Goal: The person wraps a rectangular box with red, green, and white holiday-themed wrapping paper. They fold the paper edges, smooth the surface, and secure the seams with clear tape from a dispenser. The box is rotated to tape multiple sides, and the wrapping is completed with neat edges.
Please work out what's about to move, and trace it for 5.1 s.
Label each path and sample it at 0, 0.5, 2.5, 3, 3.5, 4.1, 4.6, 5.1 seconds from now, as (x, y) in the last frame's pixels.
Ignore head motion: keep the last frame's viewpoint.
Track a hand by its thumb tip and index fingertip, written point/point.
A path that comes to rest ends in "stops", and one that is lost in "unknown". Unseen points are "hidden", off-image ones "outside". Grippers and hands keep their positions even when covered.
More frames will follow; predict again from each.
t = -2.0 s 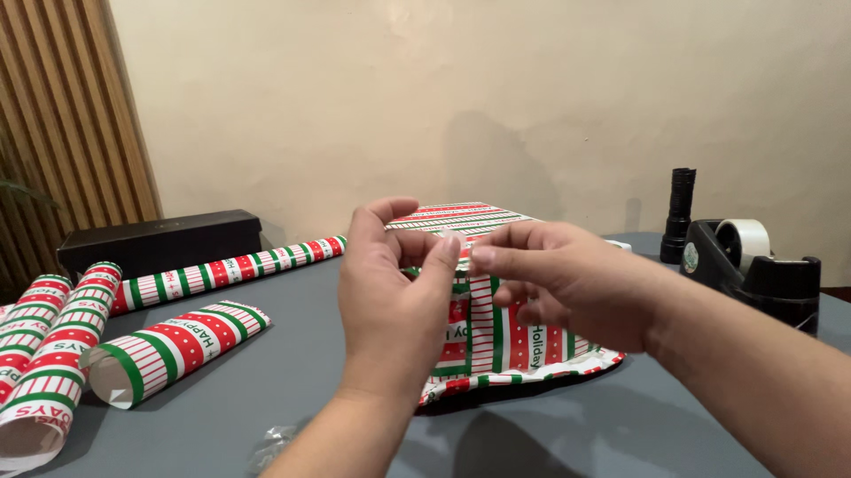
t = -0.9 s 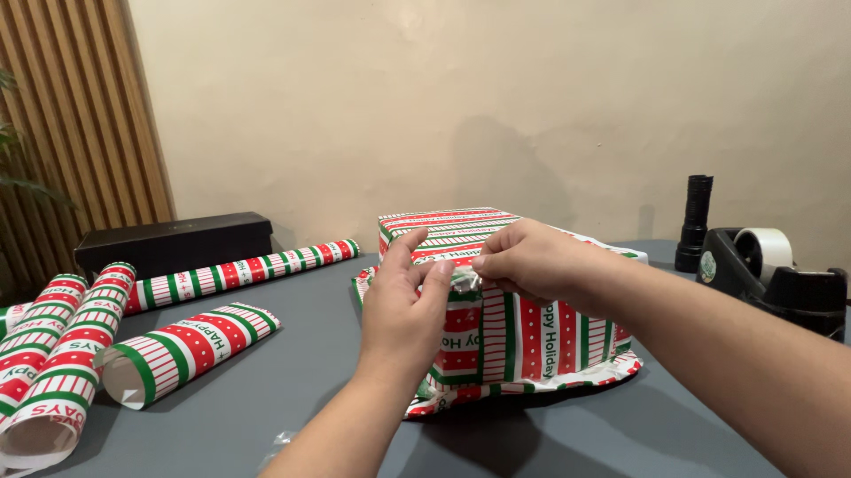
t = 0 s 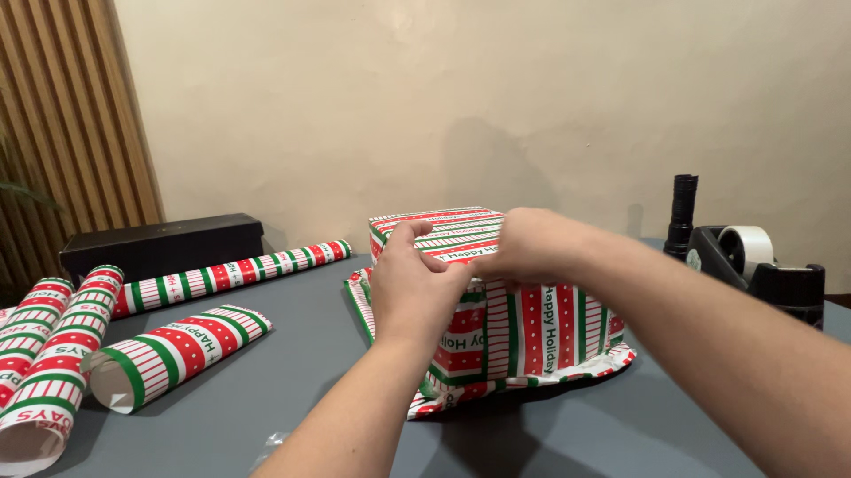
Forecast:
left hand: (460, 274)/(428, 230) (451, 269)/(450, 247) (480, 293)/(464, 260) (479, 296)/(465, 261) (473, 294)/(466, 264) (466, 302)/(465, 260) (473, 288)/(476, 274) (471, 283)/(463, 278)
right hand: (476, 272)/(521, 286) (512, 304)/(494, 264) unknown

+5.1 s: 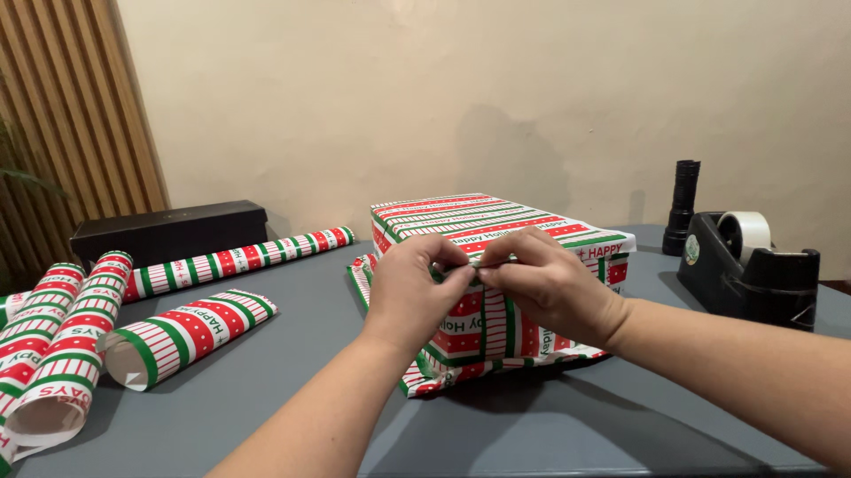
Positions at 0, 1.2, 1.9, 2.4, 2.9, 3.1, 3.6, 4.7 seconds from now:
box wrapped in holiday paper: (492, 289) (475, 287) (477, 279) stops
left hand: (469, 270)/(461, 264) (478, 242)/(451, 226) (472, 257)/(463, 257) stops
right hand: (496, 288)/(486, 281) (519, 300)/(485, 258) (698, 204)/(705, 174) (785, 242)/(793, 264) (786, 231)/(779, 252) (791, 241)/(781, 256) (814, 246)/(804, 255) (803, 269)/(813, 281)

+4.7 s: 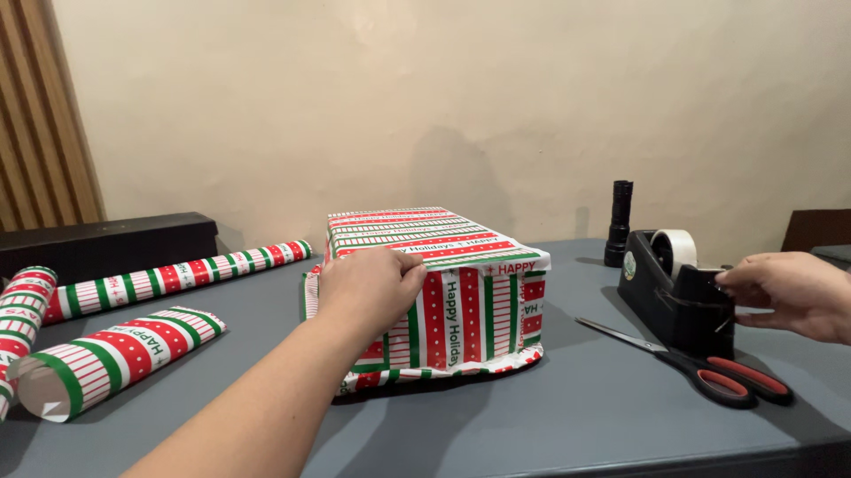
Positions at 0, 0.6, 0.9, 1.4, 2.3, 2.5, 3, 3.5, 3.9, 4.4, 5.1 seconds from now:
piece of clear tape: (718, 274) (597, 236) (491, 263) (472, 266) (422, 239) (419, 230) (406, 258) (404, 263) (405, 267) hidden hidden
left hand: (420, 269)/(417, 268) (427, 242)/(419, 207) (468, 242)/(469, 237) (454, 256)/(421, 221) (399, 229)/(355, 206) (385, 240)/(328, 200) (360, 257)/(323, 209) (386, 248)/(336, 211) (393, 264)/(346, 208) (394, 267)/(355, 205) (394, 274)/(381, 228)
right hand: (726, 278)/(734, 289) (616, 244)/(612, 250) (503, 266)/(483, 260) (471, 282)/(456, 272) (444, 239)/(439, 249) (439, 226)/(439, 234) (420, 255)/(431, 264) (417, 264)/(428, 269) (416, 265)/(430, 273) (416, 268)/(422, 254) (435, 281)/(420, 266)

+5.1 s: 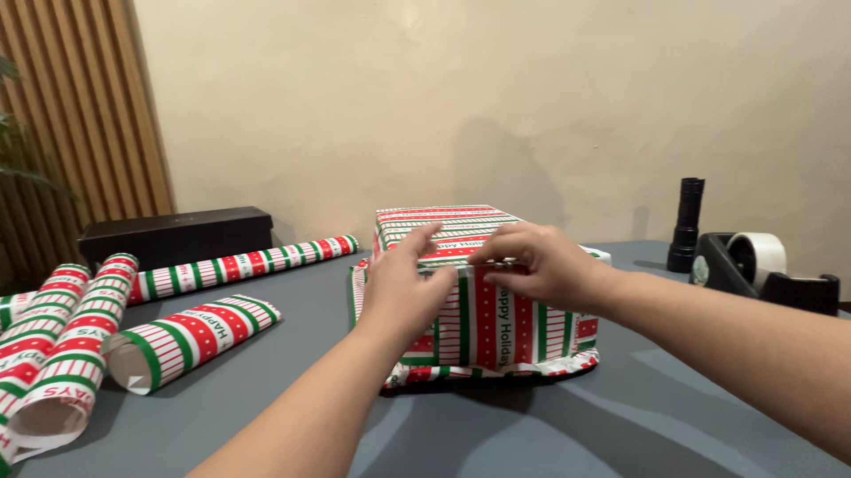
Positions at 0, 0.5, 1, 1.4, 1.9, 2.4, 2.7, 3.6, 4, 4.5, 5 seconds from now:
box wrapped in holiday paper: (476, 293) (478, 292) (478, 295) (479, 294) (481, 301) (487, 294) (475, 293) (454, 298) (496, 298) (496, 293) (509, 292)
left hand: (448, 270)/(436, 225) (437, 298)/(448, 268) (459, 273)/(447, 274) (444, 279)/(451, 269) (450, 277)/(451, 267) (491, 283)/(482, 274) (444, 284)/(433, 251) (380, 273)/(348, 249) (459, 286)/(415, 268) (523, 274)/(442, 266) (498, 290)/(480, 276)
right hand: (489, 278)/(473, 264) (508, 285)/(476, 270) (481, 279)/(481, 275) (496, 279)/(482, 268) (539, 249)/(529, 243) (556, 280)/(543, 261) (564, 296)/(558, 239) (552, 295)/(556, 265) (612, 245)/(615, 209) (554, 259)/(559, 259) (575, 232)/(593, 199)

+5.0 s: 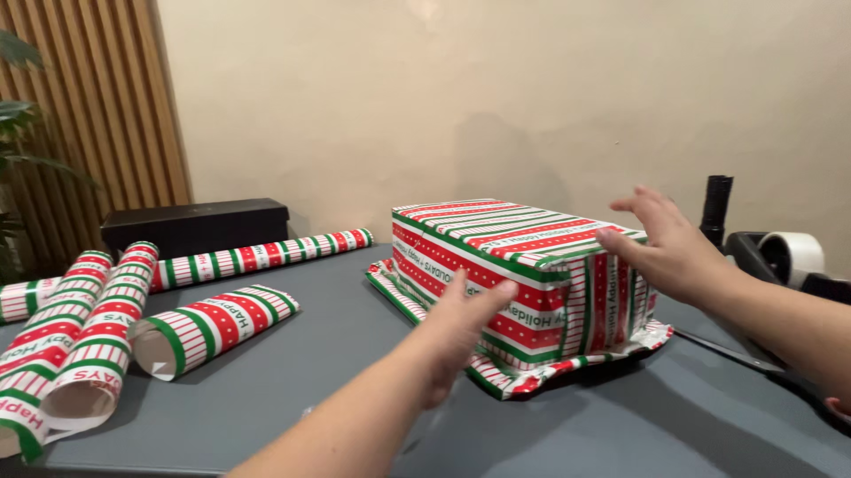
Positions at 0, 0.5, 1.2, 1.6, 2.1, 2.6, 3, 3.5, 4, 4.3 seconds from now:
box wrapped in holiday paper: (521, 289) (491, 289) (483, 292) (475, 289) (476, 302) stops
left hand: (513, 287)/(492, 273) (404, 275)/(389, 244) (425, 272)/(406, 249) (437, 279)/(409, 257) (444, 277)/(423, 234) (456, 280)/(430, 244) (444, 277)/(434, 252) (437, 308)/(434, 250) (432, 313)/(433, 248) (426, 309)/(434, 250)
right hand: (590, 231)/(608, 198) (550, 286)/(542, 265) (600, 279)/(576, 253) (623, 267)/(610, 228) (834, 262)/(839, 246) (850, 302)/(832, 292) (846, 286)/(826, 298) (819, 267)/(804, 298) (804, 276)/(802, 290) (812, 259)/(802, 275)

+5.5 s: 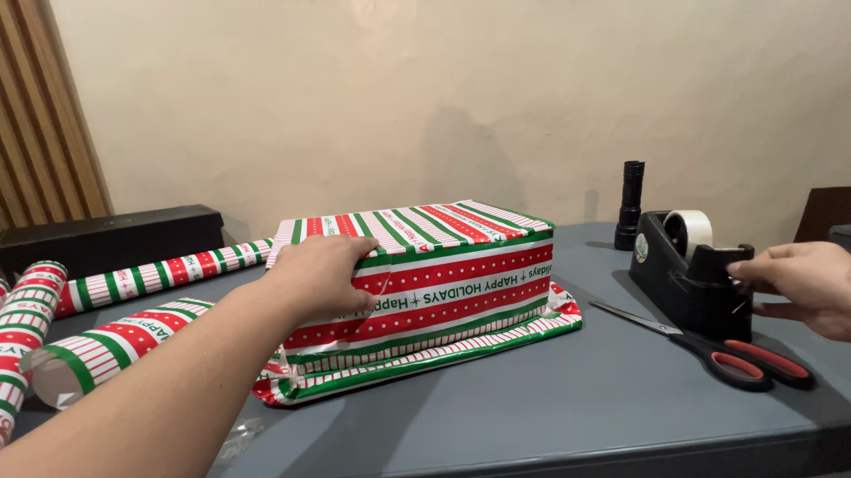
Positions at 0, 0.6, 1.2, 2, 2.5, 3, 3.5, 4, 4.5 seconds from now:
piece of clear tape: (730, 270) (594, 285) (399, 307) (408, 317) (383, 323) (397, 333) stops
left hand: (366, 306)/(370, 246) (340, 295)/(295, 221) (340, 279)/(324, 259) (403, 315)/(421, 332) (366, 328)/(373, 343) (386, 332)/(394, 352) (384, 336)/(388, 356) (382, 340)/(386, 358) (380, 344)/(385, 357)
right hand: (741, 272)/(741, 283) (530, 294)/(523, 251) (413, 390)/(401, 304) (476, 318)/(404, 326) (467, 314)/(479, 233) (420, 327)/(407, 249) (431, 340)/(404, 248) (415, 340)/(404, 249) (400, 328)/(410, 250)

